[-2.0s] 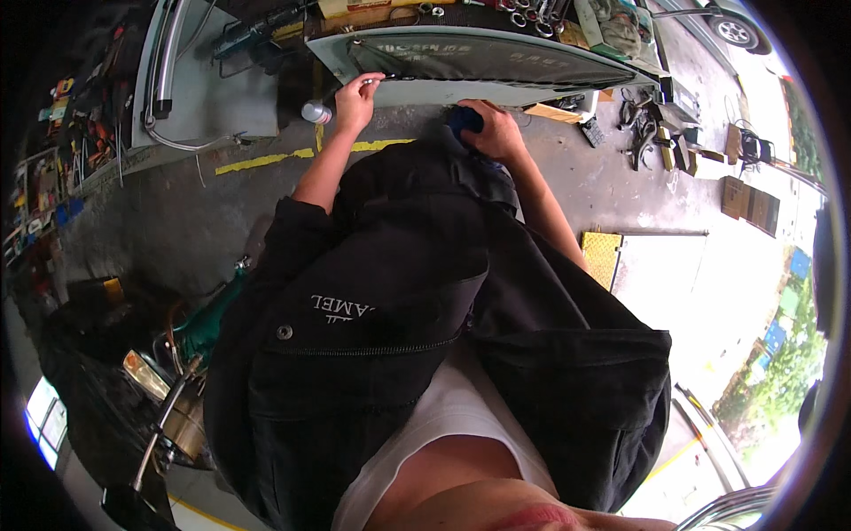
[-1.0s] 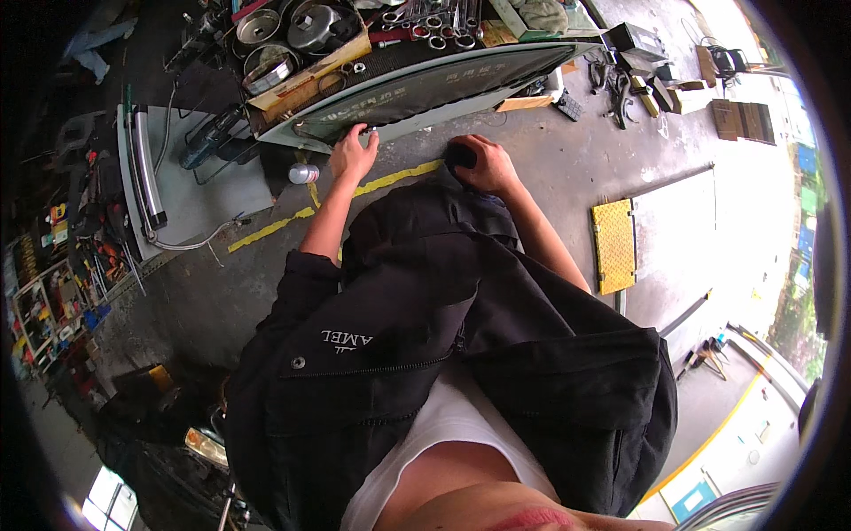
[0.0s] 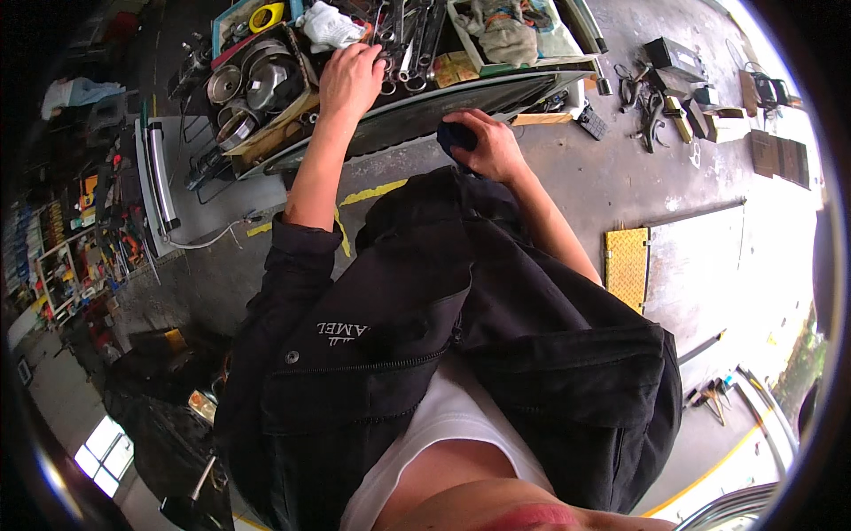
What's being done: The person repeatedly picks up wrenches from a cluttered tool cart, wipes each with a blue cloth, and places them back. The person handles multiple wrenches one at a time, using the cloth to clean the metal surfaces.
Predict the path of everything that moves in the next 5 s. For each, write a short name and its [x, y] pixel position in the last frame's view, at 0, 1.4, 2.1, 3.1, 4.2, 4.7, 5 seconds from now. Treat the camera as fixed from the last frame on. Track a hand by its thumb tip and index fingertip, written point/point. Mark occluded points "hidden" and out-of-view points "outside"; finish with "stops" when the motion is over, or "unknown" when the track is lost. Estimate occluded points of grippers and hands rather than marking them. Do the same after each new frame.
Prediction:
blue cloth: [456, 137] [352, 127] [369, 109] [349, 141] [378, 98] [357, 139] [348, 136]
short silver combination wrench: hidden hidden [333, 127] [355, 117] [333, 120] [340, 127] [323, 139]
left hand: [382, 60]/[377, 45] [324, 137]/[345, 114] [302, 143]/[317, 130] [319, 134]/[334, 107] [293, 148]/[310, 123] [326, 126]/[342, 115] [327, 132]/[335, 115]
right hand: [457, 150]/[449, 120] [375, 145]/[337, 135] [377, 128]/[351, 104] [358, 159]/[329, 148] [382, 117]/[362, 93] [360, 152]/[332, 116] [345, 162]/[325, 141]

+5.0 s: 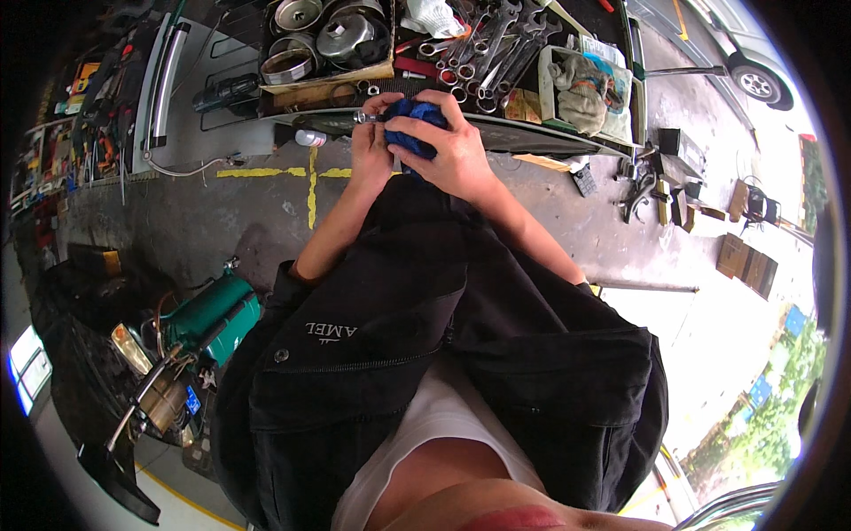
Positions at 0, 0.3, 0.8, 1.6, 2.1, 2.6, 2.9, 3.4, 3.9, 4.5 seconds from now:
blue cloth: [414, 127] [419, 133] [423, 142] [423, 110] [397, 120] [406, 96] [385, 115] [360, 138] [366, 174] [371, 137]
short silver combination wrench: [382, 117] [389, 102] [403, 119] [395, 125] [388, 123] [381, 121] [362, 132] [332, 148] [337, 152] [346, 141]
left hand: [385, 112]/[398, 97] [387, 116]/[394, 100] [389, 128]/[411, 98] [401, 127]/[394, 116] [367, 116]/[386, 119] [365, 125]/[384, 120] [339, 141]/[356, 137] [304, 154]/[328, 153] [316, 150]/[330, 151] [348, 156]/[348, 134]
right hand: [396, 150]/[391, 123] [401, 148]/[396, 104] [399, 148]/[399, 116] [424, 131]/[406, 111] [383, 139]/[405, 99] [399, 107]/[401, 82] [384, 126]/[381, 104] [360, 149]/[353, 127] [355, 160]/[357, 144] [360, 144]/[360, 136]

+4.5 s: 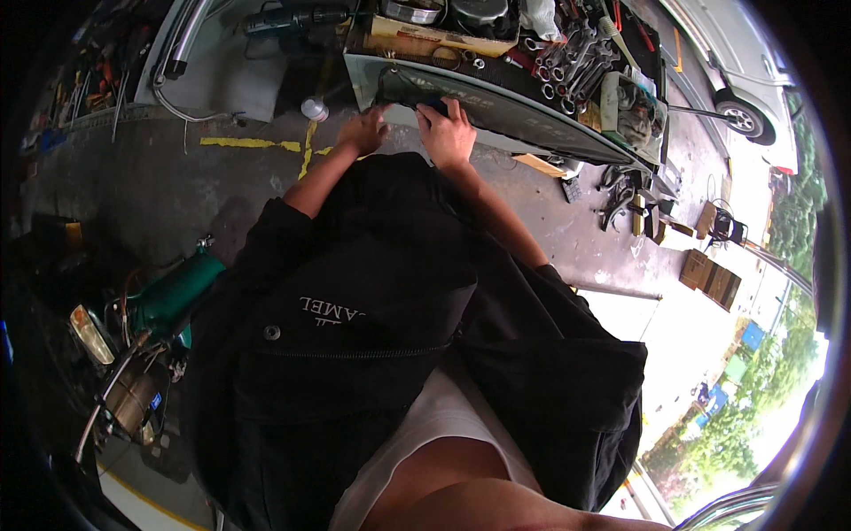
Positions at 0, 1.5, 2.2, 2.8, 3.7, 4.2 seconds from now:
blue cloth: [433, 110] [521, 130] [596, 145] [601, 146] [588, 138] [574, 116]
long silver combination wrench: hidden hidden hidden hidden [578, 54] [533, 94]
left hand: [385, 128]/[388, 105] [506, 146]/[517, 104] [578, 101]/[577, 90] [573, 40]/[575, 8] [595, 32]/[587, 19] [504, 90]/[490, 98]
right hand: [420, 115]/[421, 107] [524, 140]/[562, 116] [581, 143]/[615, 137] [592, 164]/[615, 131] [583, 157]/[594, 115] [564, 130]/[582, 100]

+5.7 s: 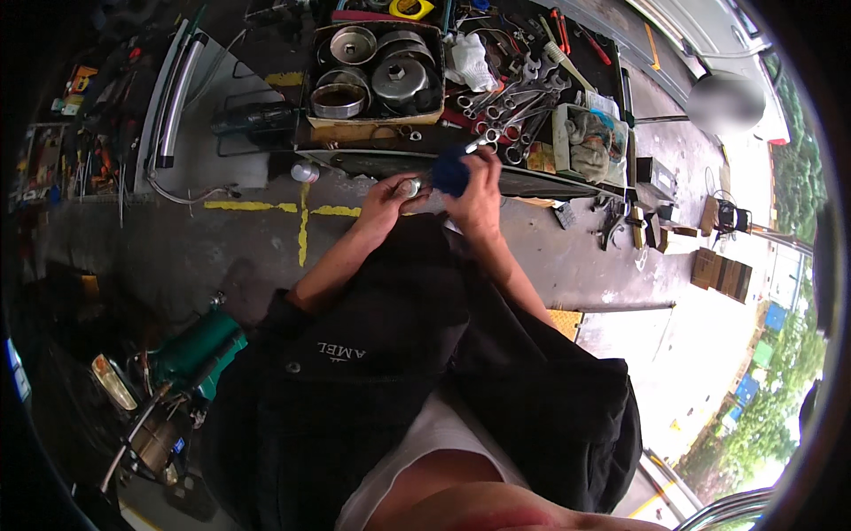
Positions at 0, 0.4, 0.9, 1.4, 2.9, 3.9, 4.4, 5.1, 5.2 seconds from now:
blue cloth: [451, 173] [446, 165] [425, 194] [451, 198] [452, 198] [492, 158] [449, 180] [431, 204] [444, 209]
long silver combination wrench: [445, 167] [420, 188] [445, 172] [467, 170] [461, 165] [448, 167] [440, 170] [448, 169] [446, 165]
right hand: [447, 191]/[459, 155] [439, 188]/[446, 145] [432, 214]/[431, 175] [455, 219]/[455, 183] [462, 208]/[456, 176] [491, 174]/[499, 142] [457, 192]/[455, 158] [439, 220]/[426, 184] [454, 224]/[439, 185]

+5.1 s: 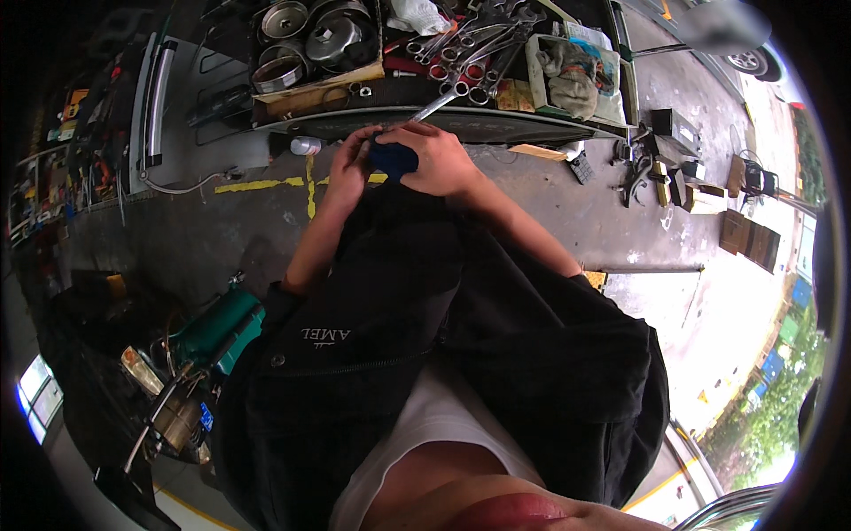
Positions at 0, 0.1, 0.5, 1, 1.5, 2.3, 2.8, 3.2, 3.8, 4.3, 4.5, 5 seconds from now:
blue cloth: [392, 158] [408, 162] [436, 175] [443, 134] [432, 134] [441, 112] [376, 146] [440, 107] [402, 132] [373, 155] [411, 132] [365, 155]
long silver combination wrench: [415, 121] [413, 117] [447, 141] [463, 125] [437, 120] [399, 124] [417, 117] [403, 127] [401, 128] [412, 122] [395, 131] [403, 122]
left hand: [366, 140]/[377, 130] [360, 139]/[373, 133] [383, 124]/[399, 115] [403, 138]/[405, 133] [423, 154]/[420, 162] [356, 137]/[384, 138] [346, 140]/[376, 138] [355, 140]/[388, 137] [348, 142]/[378, 137] [344, 144]/[371, 140] stops
right hand: [405, 173]/[383, 138] [420, 177]/[399, 137] [448, 183]/[425, 137] [457, 146]/[451, 112] [442, 150]/[437, 110] [446, 128]/[449, 88] [390, 160]/[376, 127] [441, 126]/[442, 91] [417, 145]/[404, 113] [384, 171]/[366, 139] [422, 149]/[412, 117] [376, 172]/[361, 140]

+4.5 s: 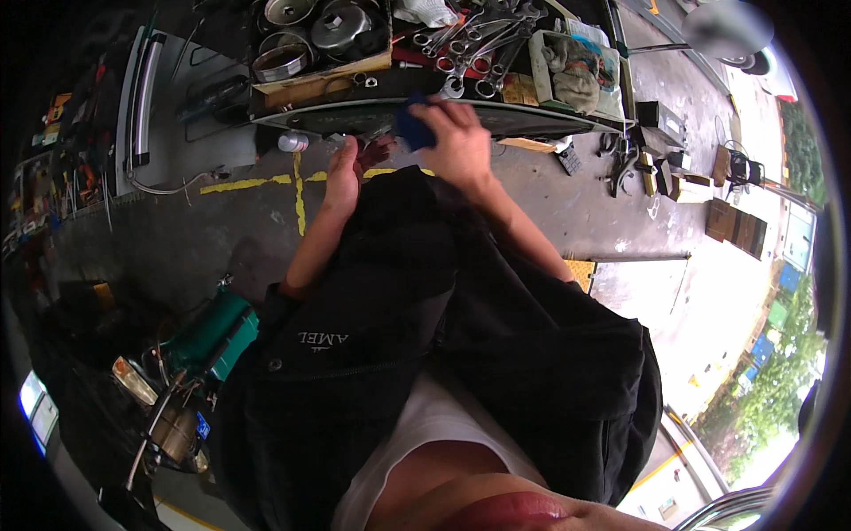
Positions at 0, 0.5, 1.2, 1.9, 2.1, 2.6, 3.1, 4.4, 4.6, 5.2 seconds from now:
blue cloth: [416, 123] [369, 147] [394, 201] [429, 274] [432, 290] [456, 298] [460, 305] [477, 251] [475, 238] [462, 217]
long silver combination wrench: [396, 123] [405, 114] [405, 146] [411, 236] [415, 258] [412, 264] [407, 274] [423, 134] [427, 128] [442, 139]
left hand: [347, 137]/[377, 134] [346, 133]/[371, 135] [349, 164]/[374, 160] [404, 237]/[409, 234] [410, 254]/[416, 248] [363, 251]/[379, 247] [354, 265]/[378, 255] [412, 138]/[414, 128] [421, 133]/[424, 124] [441, 140]/[438, 136]
right hand: [427, 141]/[418, 108] [380, 165]/[366, 132] [412, 212]/[390, 148] [431, 281]/[414, 255] [434, 295]/[418, 272] [466, 307]/[459, 261] [471, 313]/[459, 268] [483, 253]/[482, 226] [480, 240]/[479, 212] [467, 218]/[467, 190]

